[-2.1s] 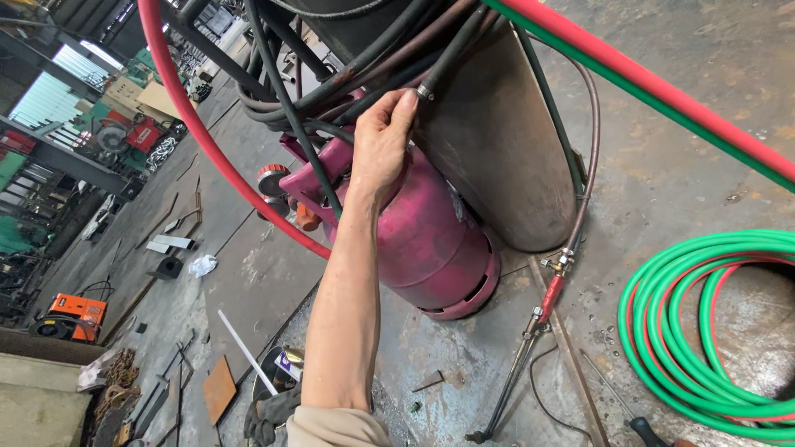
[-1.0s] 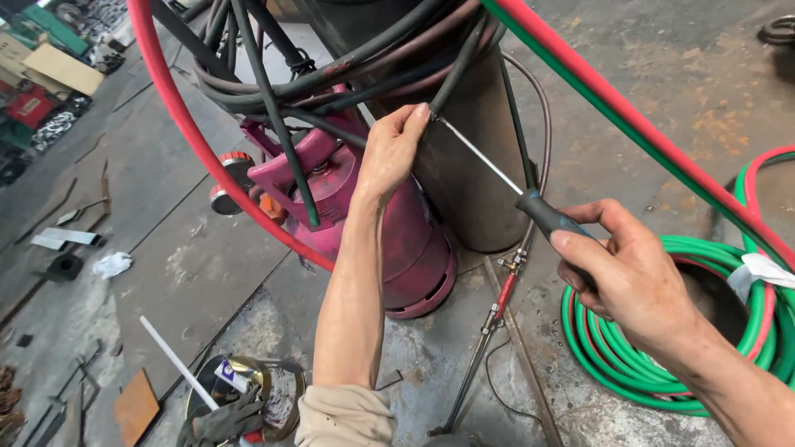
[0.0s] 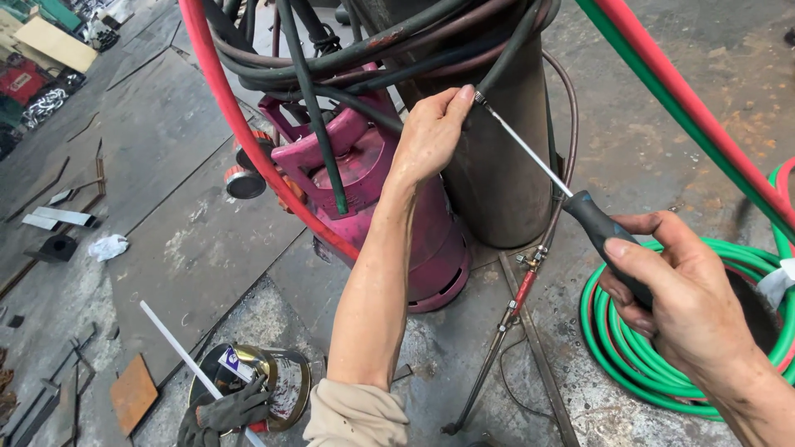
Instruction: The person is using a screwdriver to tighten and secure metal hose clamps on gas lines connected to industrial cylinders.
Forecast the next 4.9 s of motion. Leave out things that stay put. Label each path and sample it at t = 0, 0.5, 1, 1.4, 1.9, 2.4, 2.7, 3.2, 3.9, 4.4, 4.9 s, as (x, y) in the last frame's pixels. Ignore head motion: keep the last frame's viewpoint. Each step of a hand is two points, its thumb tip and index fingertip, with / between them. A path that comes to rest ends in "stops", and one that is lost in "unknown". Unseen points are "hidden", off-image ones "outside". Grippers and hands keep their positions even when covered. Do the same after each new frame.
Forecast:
black-handled screwdriver: (571, 196) (580, 203) (575, 198) (574, 198) (598, 199) (604, 192) (597, 193) (590, 191) (589, 190) (599, 192) (590, 196)
left hand: (467, 89)/(468, 108) (467, 91)/(471, 115) (466, 91)/(468, 123) (473, 97)/(468, 119) (479, 102)/(475, 124) (478, 101)/(473, 115) (475, 100)/(473, 108) (475, 101)/(472, 112) (472, 100)/(463, 127) (470, 100)/(470, 123) (470, 114)/(469, 106)
right hand: (616, 247)/(611, 233) (627, 251)/(616, 239) (621, 244)/(610, 234) (620, 239)/(602, 233) (646, 242)/(629, 221) (675, 237)/(697, 200) (646, 255)/(691, 222) (666, 247)/(701, 211) (638, 257)/(686, 206) stops

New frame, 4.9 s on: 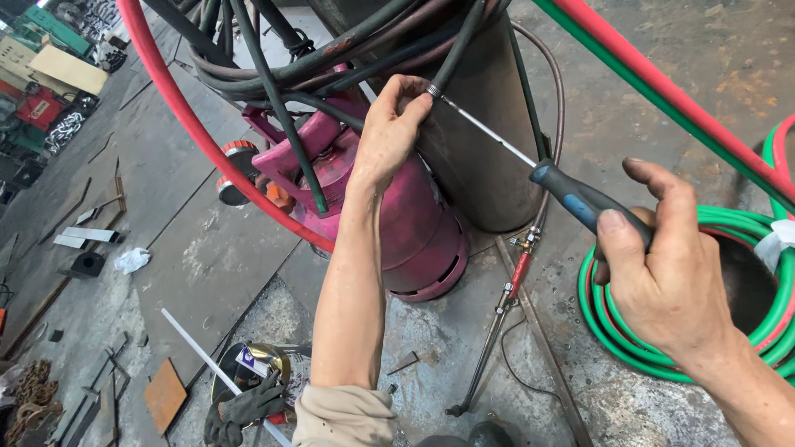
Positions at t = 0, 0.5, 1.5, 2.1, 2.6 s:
black-handled screwdriver: (538, 169) (534, 173) outside outside hidden
cutting torch with red handle: (506, 300) (506, 300) (506, 300) (506, 300) (495, 317)
old dark grey-green gas hose: (448, 63) (448, 64) (452, 39) (471, 61) (471, 61)
metal hose clamp: (434, 91) (435, 91) (433, 57) (451, 83) (451, 83)
left hand: (427, 96)/(427, 88) (431, 93)/(430, 92) (443, 63)/(430, 57) (495, 312)/(474, 290) (487, 343)/(482, 353)
right hand: (592, 229)/(640, 169) (594, 231)/(629, 182) outside/(661, 441) outside (634, 373)/(628, 351)

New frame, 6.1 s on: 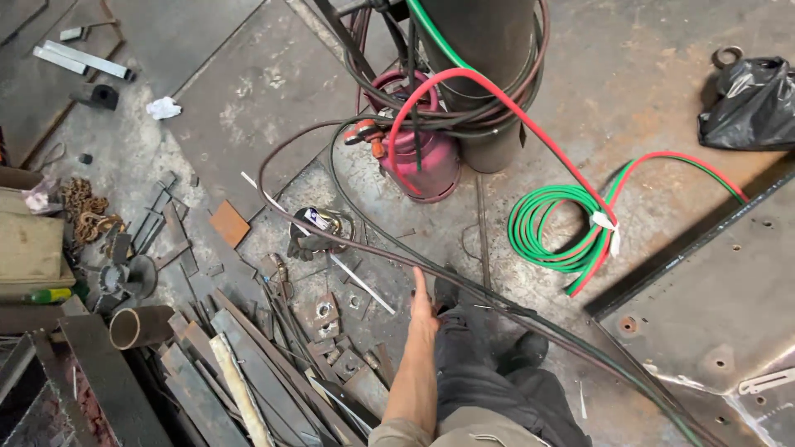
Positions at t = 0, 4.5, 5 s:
old dark grey-green gas hose: (429, 264) (454, 122) (531, 106)
old reddish-brown gas hose: (397, 257) (523, 130) (538, 125)
left hand: (413, 272)/(415, 289) (519, 74)/(520, 57) (538, 110)/(534, 113)

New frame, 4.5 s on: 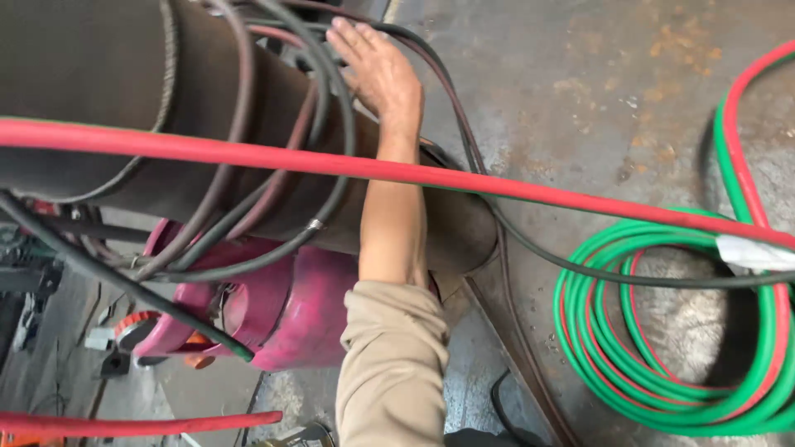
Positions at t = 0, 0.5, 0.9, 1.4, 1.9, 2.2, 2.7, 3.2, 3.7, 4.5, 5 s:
old dark grey-green gas hose: (338, 196) (414, 76) (465, 247) (459, 297) (477, 303) (480, 295) (441, 297) (423, 301) (404, 293) (410, 286) (422, 298)
old reddish-brown gas hose: (466, 130) (453, 96) (411, 226) (383, 298) stops
metal hose clamp: hidden hidden hidden (422, 306) (442, 282) (444, 285) (417, 292) (387, 311) (377, 303) (388, 292) (393, 302)
left hand: (380, 52)/(355, 25) (428, 72)/(436, 86) (483, 265)/(462, 234) (396, 296)/(424, 274) (428, 309)/(466, 283) (431, 300)/(453, 287) (400, 293)/(434, 291) (365, 308)/(404, 302) (353, 296)/(381, 305) (363, 291)/(396, 290) (374, 301)/(394, 303)

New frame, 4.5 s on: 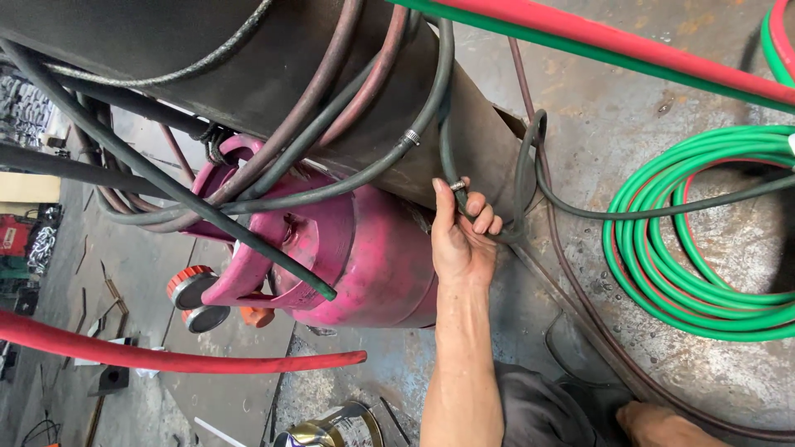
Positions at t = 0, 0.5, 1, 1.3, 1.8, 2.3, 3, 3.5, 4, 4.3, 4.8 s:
old dark grey-green gas hose: (465, 205) (475, 212) (388, 157) (390, 160) (402, 160) (383, 180) (391, 179) (386, 177) (380, 177) stops
metal hose clamp: (411, 137) (411, 137) (399, 130) (408, 141) (420, 147) (416, 160) (432, 145) (420, 152) stops
left hand: (433, 185)/(466, 184) (449, 187)/(466, 194) (503, 167)/(507, 161) (508, 163)/(516, 167) (505, 166)/(515, 164) (404, 169)/(411, 164) (405, 170)/(411, 157) (401, 171)/(409, 157) (394, 172)/(413, 160) stops
right hand: (632, 417)/(629, 409) (639, 418)/(629, 414) (436, 163)/(423, 130) (425, 153)/(405, 130) (431, 162)/(421, 139) (441, 167)/(420, 144) (455, 157)/(441, 135) (447, 163)/(429, 140) (446, 162)/(421, 141) (433, 168)/(409, 142) (445, 165)/(427, 148)

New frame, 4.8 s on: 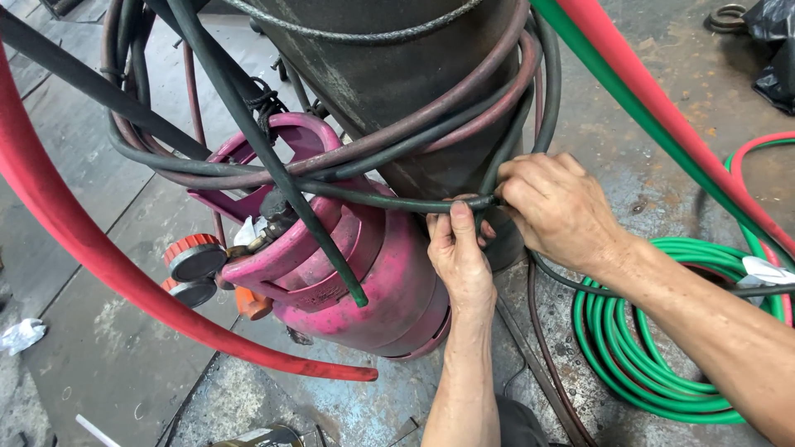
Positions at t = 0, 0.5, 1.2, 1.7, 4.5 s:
old dark grey-green gas hose: (441, 206) (443, 211) (442, 209) (443, 211) (544, 246)
metal hose clamp: (498, 196) (508, 191) (535, 156) stops
metal hose clamp: hidden hidden (481, 208) hidden (545, 220)
left hand: (458, 206)/(476, 201) (461, 209)/(477, 204) (452, 208)/(471, 201) (459, 210)/(472, 203) (528, 208)/(535, 223)
right hand: (513, 213)/(508, 194) (514, 202)/(512, 177) (535, 209)/(533, 184) (495, 187)/(495, 179) unknown

